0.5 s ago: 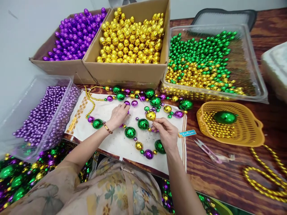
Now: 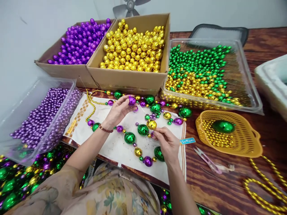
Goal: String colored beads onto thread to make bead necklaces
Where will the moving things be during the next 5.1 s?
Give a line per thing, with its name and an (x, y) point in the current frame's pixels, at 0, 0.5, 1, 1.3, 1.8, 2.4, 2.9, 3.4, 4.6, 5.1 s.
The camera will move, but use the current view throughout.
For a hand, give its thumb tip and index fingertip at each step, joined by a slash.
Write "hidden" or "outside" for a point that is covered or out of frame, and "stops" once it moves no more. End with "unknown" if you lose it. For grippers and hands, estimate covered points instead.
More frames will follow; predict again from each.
long beading needle: (145, 115) (143, 113) (142, 112) (145, 112) (150, 111) (169, 120) (171, 116) (159, 104) (155, 102) (157, 109)
medium gold bead: (152, 125) (150, 125) (149, 123) (148, 120) (154, 121) (172, 131) (175, 129) (168, 125) (164, 123) (161, 118)
medium purple bead: (132, 101) (132, 96) (135, 98) (142, 105) (154, 108) (170, 119) (173, 114) (162, 108) (158, 107) (155, 104)
left hand: (131, 99)/(133, 97) (130, 93)/(132, 94) (135, 97)/(136, 93) (143, 105)/(142, 99) (152, 111)/(153, 101) (191, 90)/(197, 93) (198, 85)/(204, 85) (155, 86)/(156, 87) (154, 89)/(152, 89) (155, 94)/(155, 91)
right hand: (155, 131)/(153, 131) (154, 132)/(151, 133) (152, 130)/(150, 130) (151, 127)/(149, 126) (156, 126)/(155, 127) (174, 134)/(170, 136) (178, 134)/(174, 136) (171, 131)/(169, 132) (166, 129)/(165, 131) (162, 123)/(161, 126)

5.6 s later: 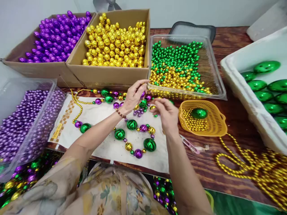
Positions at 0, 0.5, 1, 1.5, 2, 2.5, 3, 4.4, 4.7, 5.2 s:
long beading needle: (142, 102) (143, 99) (143, 97) (136, 91) (136, 61) (108, 80) hidden (124, 100) (125, 98) (127, 107)
medium gold bead: (153, 109) hidden hidden hidden (118, 116) (116, 120) stops
medium purple bead: (143, 94) hidden hidden hidden hidden (108, 115) stops
small gold bead: (140, 94) (142, 98) hidden hidden hidden hidden hidden (103, 114) stops
left hand: (147, 84)/(151, 81) (146, 99)/(145, 99) (134, 107)/(135, 108) (127, 110)/(128, 110) (120, 108)/(122, 107) (104, 113)/(107, 113) (100, 113)/(104, 114) (93, 101)/(96, 100) (99, 103)/(100, 98) (117, 104)/(120, 102)
right hand: (153, 102)/(152, 100) (144, 92)/(146, 97) (133, 103)/(136, 103) (127, 97)/(131, 100) (127, 70)/(130, 80) (103, 98)/(108, 100) (112, 91)/(115, 93) (120, 117)/(121, 114) (121, 119)/(122, 117) (124, 123)/(123, 121)

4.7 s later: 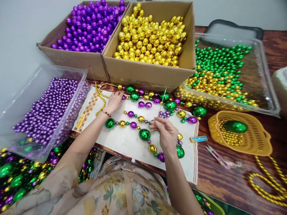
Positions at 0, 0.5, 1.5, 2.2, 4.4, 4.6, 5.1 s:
long beading needle: (163, 100) (162, 110) (164, 116) (170, 100) (151, 91) (146, 91) (127, 106)
large green bead: (235, 127) (235, 127) (235, 127) (235, 127) (199, 110) (133, 94) (114, 88)
left hand: (123, 100)/(123, 95) (146, 104)/(148, 102) (159, 115)/(161, 116) (151, 104)/(152, 105) (214, 109)/(213, 96) (131, 85)/(136, 84) (106, 79)/(113, 79)
right hand: (155, 122)/(154, 119) (158, 126)/(155, 124) (158, 132)/(157, 129) (165, 120)/(163, 118) (158, 110)/(154, 111) (151, 110)/(149, 109) (138, 120)/(135, 122)

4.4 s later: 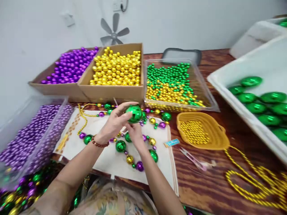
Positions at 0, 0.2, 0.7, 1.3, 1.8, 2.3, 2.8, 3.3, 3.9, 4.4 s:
long beading needle: (117, 105) (111, 105) (98, 120) (102, 120) (96, 111) (109, 122) (111, 120) (111, 111) (101, 116) (99, 118)
large green bead: (134, 113) (93, 109) (85, 106) (84, 107) (85, 113) (104, 122) (111, 126) (113, 121) (104, 123) (102, 125)
small purple bead: hidden hidden hidden hidden hidden hidden hidden (107, 110) (91, 110) (88, 109)
left hand: (133, 111)/(137, 103) (88, 102)/(95, 101) (78, 100)/(85, 100) (80, 102)/(86, 101) (85, 111)/(92, 107) (100, 120)/(106, 114) (129, 122)/(129, 124) (106, 108)/(107, 107) (91, 108)/(92, 106) (88, 108)/(89, 106)
right hand: (124, 120)/(123, 121) (115, 120)/(116, 120) (106, 130)/(105, 132) (107, 131)/(106, 132) (103, 126)/(102, 127) (110, 128)/(110, 130) (115, 132)/(115, 134) (117, 128)/(118, 131) (111, 129)/(112, 133) (109, 131)/(110, 134)

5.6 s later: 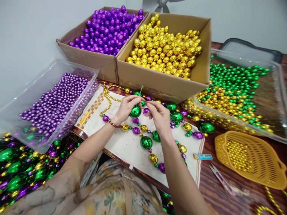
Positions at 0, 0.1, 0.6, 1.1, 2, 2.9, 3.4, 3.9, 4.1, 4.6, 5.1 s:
long beading needle: (141, 91) (147, 94) (162, 94) (177, 88) (149, 102) (144, 104) (143, 102) (137, 102) (137, 102) (138, 96) (141, 106)
medium gold bead: hidden hidden hidden hidden hidden hidden (133, 80) (133, 82) (134, 84) (140, 109) (142, 117)
left hand: (143, 97)/(143, 101) (147, 101)/(146, 105) (146, 109)/(144, 113) (138, 106)/(139, 106) (148, 54)/(145, 56) (156, 49)/(159, 39) (131, 76)/(136, 76) (131, 78)/(134, 78) (133, 81)/(135, 78) (138, 95)/(142, 98) (167, 121)/(166, 125)
right hand: (146, 104)/(144, 104) (146, 99)/(145, 100) (147, 101)/(148, 105) (161, 95)/(159, 100) (142, 116)/(139, 115) (142, 119)/(139, 118) (144, 115)/(141, 114) (141, 116)/(138, 116) (141, 115)/(138, 115) (142, 116)/(139, 116) (144, 123)/(140, 125)

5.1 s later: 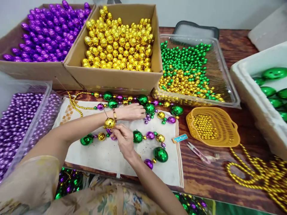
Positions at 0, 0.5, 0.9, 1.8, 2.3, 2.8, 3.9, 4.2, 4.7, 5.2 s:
long beading needle: (105, 112) (107, 111) (112, 107) (114, 101) (82, 85) (82, 117) (77, 112) (54, 93) (81, 97) (97, 94)
medium gold bead: (109, 123) (112, 123) (114, 120) (116, 116) (91, 103) (90, 122) (87, 119) (77, 109) (91, 110) (96, 113)
small green bead: hidden hidden hidden hidden hidden (61, 109) (62, 106) (63, 104) hidden hidden
left hand: (140, 116)/(141, 120) (147, 117)/(146, 117) (154, 118)/(153, 120) (147, 107)/(149, 108) (63, 97)/(60, 96) (59, 106)/(61, 106) (56, 101)/(65, 103) (55, 93)/(63, 96) (86, 98)/(88, 102) (99, 103)/(101, 105)
right hand: (113, 128)/(109, 132) (113, 128)/(111, 130) (116, 126)/(113, 129) (117, 123)/(114, 124) (92, 115)/(93, 114) (95, 128)/(93, 128) (93, 125)/(92, 125) (77, 115)/(81, 106) (91, 115)/(96, 109) (99, 96)/(100, 97)

